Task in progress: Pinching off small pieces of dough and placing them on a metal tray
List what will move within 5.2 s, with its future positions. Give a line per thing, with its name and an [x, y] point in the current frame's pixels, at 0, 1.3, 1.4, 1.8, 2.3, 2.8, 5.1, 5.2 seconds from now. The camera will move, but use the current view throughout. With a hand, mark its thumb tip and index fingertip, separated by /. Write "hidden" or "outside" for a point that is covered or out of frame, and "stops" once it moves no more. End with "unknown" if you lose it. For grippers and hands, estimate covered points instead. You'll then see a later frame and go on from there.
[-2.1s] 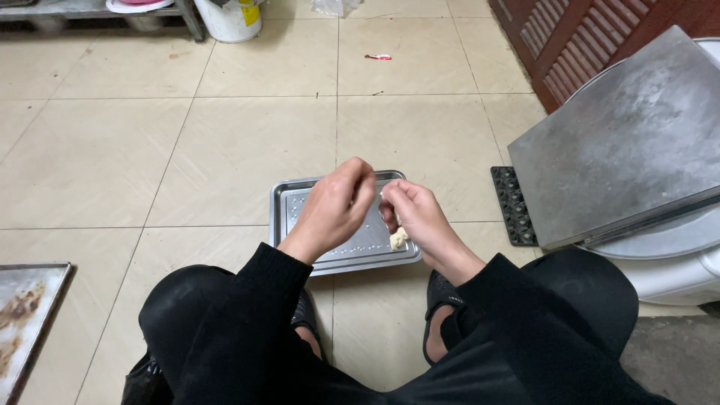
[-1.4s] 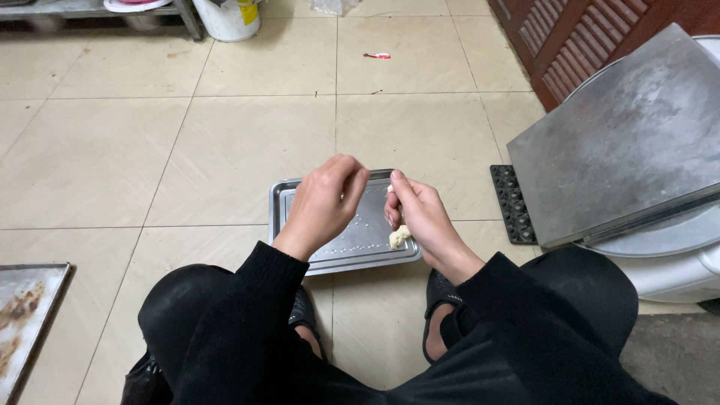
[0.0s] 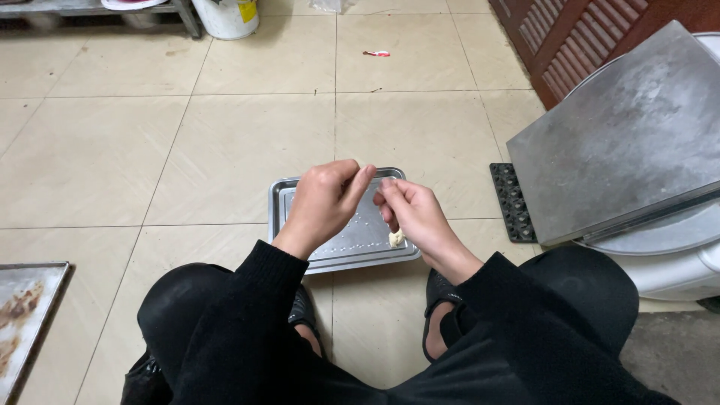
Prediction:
left hand: [368, 174]/[360, 189] [365, 167]/[364, 181] [365, 168]/[357, 190] [374, 189]/[379, 181] [375, 188]/[374, 190] [369, 173]/[367, 182] [365, 185]/[368, 183] [366, 182]/[367, 185]

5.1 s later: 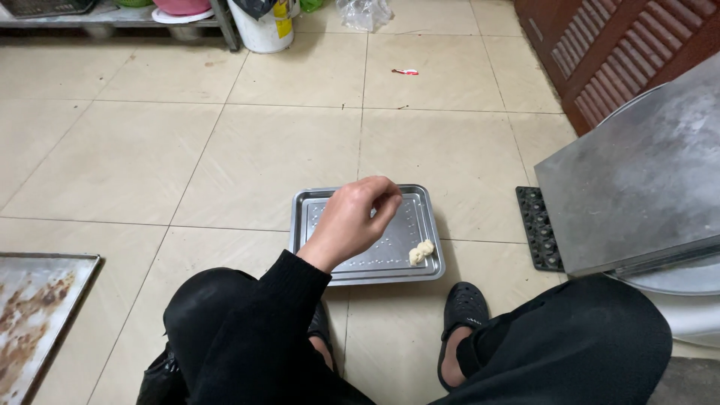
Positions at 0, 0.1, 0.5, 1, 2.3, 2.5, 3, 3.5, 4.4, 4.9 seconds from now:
left hand: [394, 200]/[397, 198] [395, 197]/[396, 200] [397, 195]/[400, 197] [393, 193]/[392, 193] [397, 200]/[403, 189] [398, 201]/[403, 197] [389, 182]/[383, 196] [388, 191]/[385, 196] [389, 189]/[388, 196] [395, 185]/[384, 203]

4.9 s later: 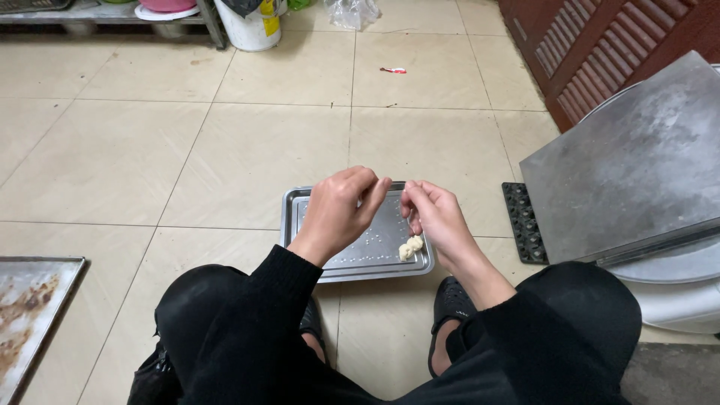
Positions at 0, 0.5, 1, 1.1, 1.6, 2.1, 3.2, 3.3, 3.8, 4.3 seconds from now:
small piece of pale dough: hidden hidden hidden hidden hidden hidden [412, 192] [410, 197] [401, 199] [392, 202]
left hand: [382, 181]/[372, 200] [389, 197]/[393, 184] [389, 200]/[390, 199] [389, 197]/[388, 198] [384, 185]/[379, 195] [381, 196]/[384, 186] [385, 183]/[376, 197] [383, 185]/[375, 197] [393, 206]/[398, 197] [380, 195]/[377, 194]
right hand: [408, 184]/[400, 199] [399, 194]/[394, 199] [398, 196]/[394, 202] [400, 196]/[396, 205] [406, 189]/[401, 195] [408, 191]/[401, 193] [417, 191]/[407, 180] [417, 185]/[401, 186] [405, 196]/[394, 186] [392, 208]/[378, 203]

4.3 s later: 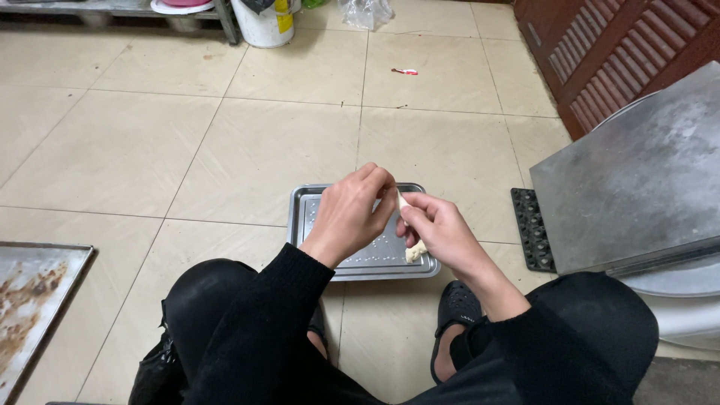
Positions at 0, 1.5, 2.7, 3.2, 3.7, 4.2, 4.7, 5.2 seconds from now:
small piece of pale dough: [403, 202] [420, 212] hidden hidden hidden hidden [430, 221] [433, 222]
left hand: [391, 195]/[388, 194] [397, 186]/[390, 195] [378, 178]/[382, 167] [402, 201]/[407, 191] [403, 202]/[403, 201] [393, 182]/[390, 187] [394, 170]/[383, 183] [381, 174]/[376, 172]
right hand: [402, 208]/[389, 203] [416, 199]/[412, 216] [426, 189]/[417, 199] [417, 193]/[413, 201] [412, 198]/[408, 207] [414, 194]/[410, 209] [426, 184]/[421, 214] [429, 183]/[423, 213]

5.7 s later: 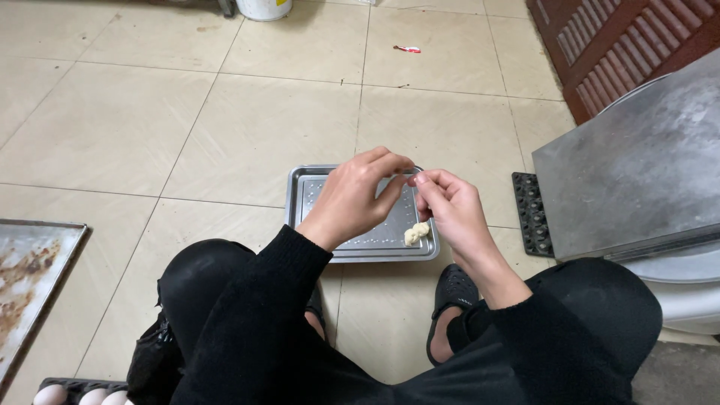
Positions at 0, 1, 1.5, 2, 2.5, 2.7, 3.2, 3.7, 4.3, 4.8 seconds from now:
small piece of pale dough: hidden hidden [432, 201] [405, 206] [379, 211] [391, 194] [422, 151] [411, 162] [405, 160] [416, 163]
left hand: [396, 178]/[409, 169] [410, 184]/[416, 176] [396, 150]/[374, 177] [408, 144]/[386, 104] [373, 194]/[395, 183] [375, 181]/[393, 173] [406, 166]/[408, 137] [410, 168]/[416, 155] [402, 161]/[401, 161] [369, 134]/[369, 136]
right hand: [419, 179]/[409, 181] [420, 177]/[407, 183] [434, 163]/[410, 173] [326, 216]/[375, 151] [334, 228]/[356, 187] [332, 220]/[356, 176] [417, 156]/[416, 127] [422, 154]/[407, 145] [412, 155]/[400, 149] [421, 162]/[410, 147]

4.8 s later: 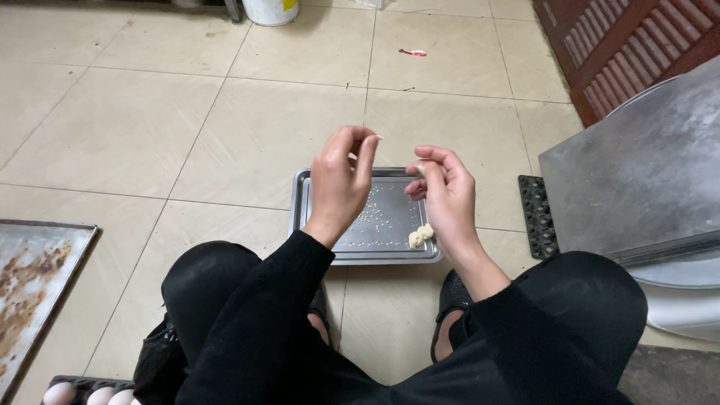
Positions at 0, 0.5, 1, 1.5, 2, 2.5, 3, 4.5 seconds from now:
small piece of pale dough: [421, 168] [409, 169] [414, 180] [418, 192] hidden hidden hidden [421, 190]
left hand: [375, 139]/[374, 141] [404, 165]/[400, 174] [402, 168]/[401, 167] [392, 153]/[387, 162] [390, 151]/[389, 153] [356, 138]/[352, 141] [403, 170]/[405, 161] [359, 142]/[363, 127]
right hand: [426, 166]/[415, 152] [413, 158]/[398, 172] [408, 166]/[403, 176] [415, 162]/[412, 180] [418, 162]/[407, 164] [428, 155]/[415, 174] [412, 165]/[402, 171] [422, 160]/[411, 175]

